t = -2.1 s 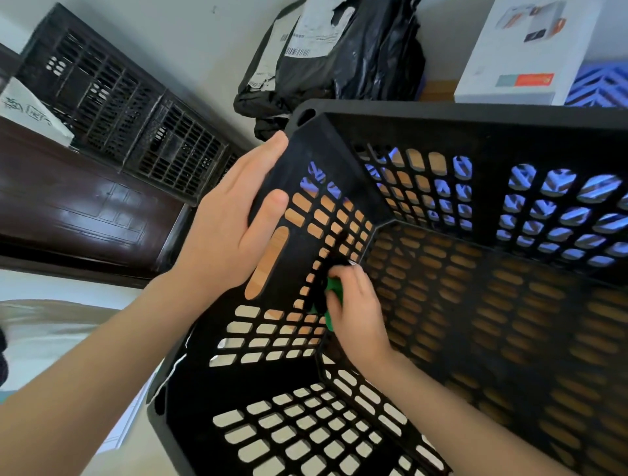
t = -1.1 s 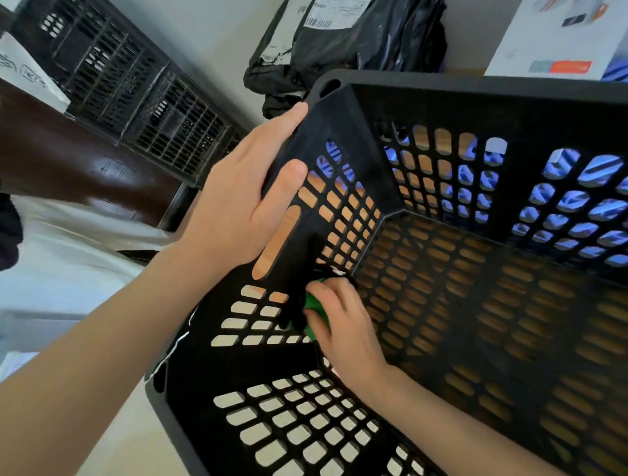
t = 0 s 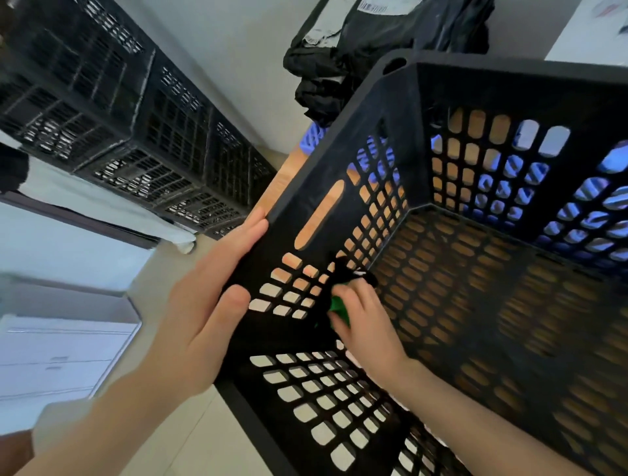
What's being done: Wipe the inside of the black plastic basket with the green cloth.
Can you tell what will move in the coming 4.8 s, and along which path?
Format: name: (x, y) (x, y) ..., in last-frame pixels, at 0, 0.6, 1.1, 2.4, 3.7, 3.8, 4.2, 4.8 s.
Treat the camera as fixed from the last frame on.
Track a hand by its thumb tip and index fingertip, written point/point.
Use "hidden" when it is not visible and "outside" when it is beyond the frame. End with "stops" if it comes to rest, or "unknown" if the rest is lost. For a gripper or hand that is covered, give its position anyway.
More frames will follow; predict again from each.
green cloth with black trim: (338, 302) (285, 293) (287, 304) (328, 338) (265, 271) (273, 255) (378, 128) (251, 321)
left hand: (248, 271)/(267, 221) (237, 263)/(262, 222) (234, 258)/(260, 220) (248, 264)/(262, 221) (253, 265)/(268, 223) (253, 265)/(266, 223) (253, 270)/(265, 221) (244, 265)/(259, 222)
right hand: (331, 317)/(329, 288) (281, 301)/(280, 276) (281, 298)/(279, 274) (326, 338)/(313, 318) (257, 293)/(248, 271) (271, 274)/(260, 256) (378, 135)/(382, 107) (252, 328)/(238, 308)

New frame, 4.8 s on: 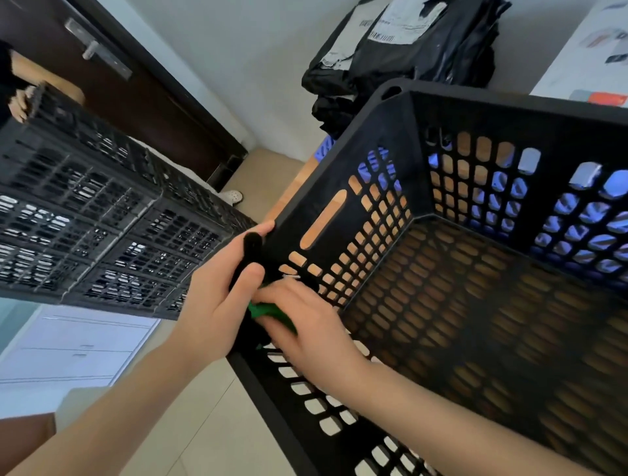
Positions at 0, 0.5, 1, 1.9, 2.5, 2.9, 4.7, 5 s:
green cloth with black trim: (261, 308) (333, 338) (288, 333) (449, 282) (455, 92) (517, 98) outside (429, 89)
left hand: (257, 258)/(271, 223) (260, 260)/(273, 223) (260, 262)/(275, 223) (256, 196)/(281, 180) (342, 188)/(339, 124) (342, 190)/(337, 126) (350, 221)/(342, 177) (349, 206)/(344, 162)
right hand: (261, 315)/(250, 297) (335, 338)/(320, 317) (276, 326)/(263, 302) (445, 286)/(426, 253) (432, 150)/(416, 130) (530, 161)/(472, 129) outside (470, 113)/(412, 128)

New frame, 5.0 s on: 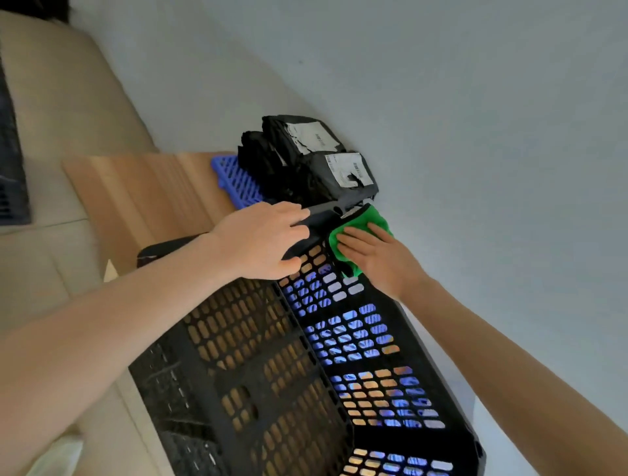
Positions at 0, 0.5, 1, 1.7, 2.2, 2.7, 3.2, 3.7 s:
green cloth with black trim: (356, 232) (410, 324) (453, 392) (359, 234) (432, 361) (427, 354) (355, 243) (305, 271)
left hand: (304, 258)/(309, 228) (299, 264)/(300, 236) (307, 274)/(299, 253) (298, 261)/(300, 236) unknown
right hand: (361, 257)/(335, 238) (427, 374)/(394, 342) (471, 448)/(436, 417) (358, 260)/(337, 237) (445, 413)/(415, 386) (445, 408)/(412, 375) (339, 269)/(332, 243) (293, 292)/(285, 273)

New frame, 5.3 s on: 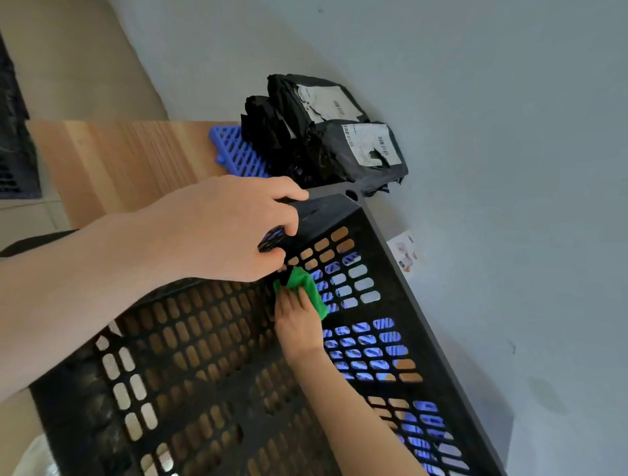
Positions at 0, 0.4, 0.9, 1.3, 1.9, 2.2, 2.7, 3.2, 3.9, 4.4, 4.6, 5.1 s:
green cloth with black trim: (301, 289) (318, 286) (342, 283) (364, 280) (309, 305) (356, 292) (312, 312) (404, 311) (379, 316) (314, 327) (332, 320) (325, 321)
left hand: (294, 244)/(307, 228) (286, 254)/(291, 241) (292, 247)/(302, 233) (290, 256)/(288, 244) (291, 251)/(290, 235) (290, 256)/(293, 238) (322, 232)/(342, 215) (332, 248)/(366, 222) (326, 245)/(361, 220) (328, 244)/(359, 219) stops

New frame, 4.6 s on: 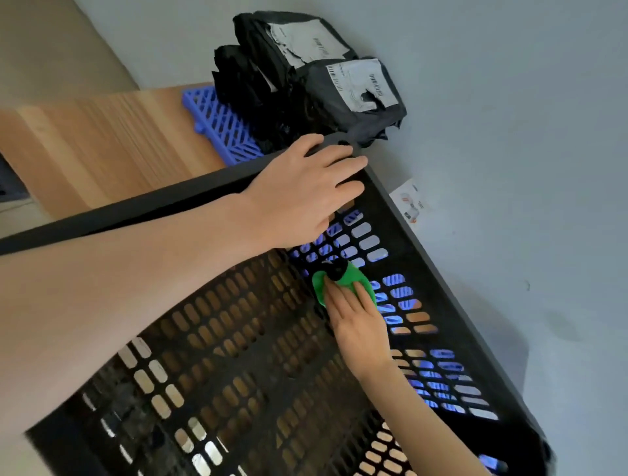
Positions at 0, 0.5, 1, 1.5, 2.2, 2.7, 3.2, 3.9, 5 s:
green cloth with black trim: (342, 283) (335, 284) (424, 284) (358, 303) (353, 311) (371, 321) (451, 325) (434, 336) (434, 364)
left hand: (327, 204)/(356, 174) (329, 201)/(357, 173) (325, 208)/(356, 177) (325, 204)/(356, 174) (327, 205)/(356, 176) (329, 208)/(359, 177) (327, 212)/(358, 182) (318, 225)/(357, 187) (435, 315)/(493, 326)
right hand: (345, 320)/(333, 286) (335, 318)/(323, 288) (417, 315)/(408, 275) (363, 335)/(351, 302) (351, 348)/(339, 324) (370, 358)/(360, 330) (446, 359)/(435, 322) (419, 360)/(412, 331) (421, 374)/(442, 357)

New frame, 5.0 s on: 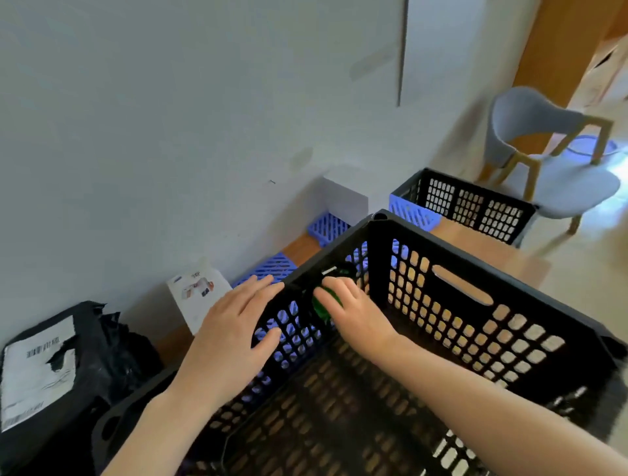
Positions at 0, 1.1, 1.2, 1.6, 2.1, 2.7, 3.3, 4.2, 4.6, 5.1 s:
green cloth with black trim: (328, 294) (329, 332) (331, 329) (339, 291) (352, 268) (361, 266) (377, 261) (377, 282) (377, 244) (350, 311)
left hand: (280, 325)/(286, 279) (318, 296)/(327, 251) (323, 300)/(330, 253) (334, 290)/(332, 246) (335, 291)/(333, 250) (331, 293)/(332, 249) (334, 292)/(331, 249) (328, 294)/(331, 249) (332, 291)/(333, 247) (326, 295)/(332, 246)
right hand: (336, 306)/(321, 288) (331, 339)/(342, 332) (333, 339)/(342, 333) (324, 303)/(340, 289) (335, 278)/(351, 259) (350, 271)/(363, 256) (360, 255)/(374, 246) (367, 282)/(380, 274) (355, 240)/(372, 232) (358, 296)/(367, 295)

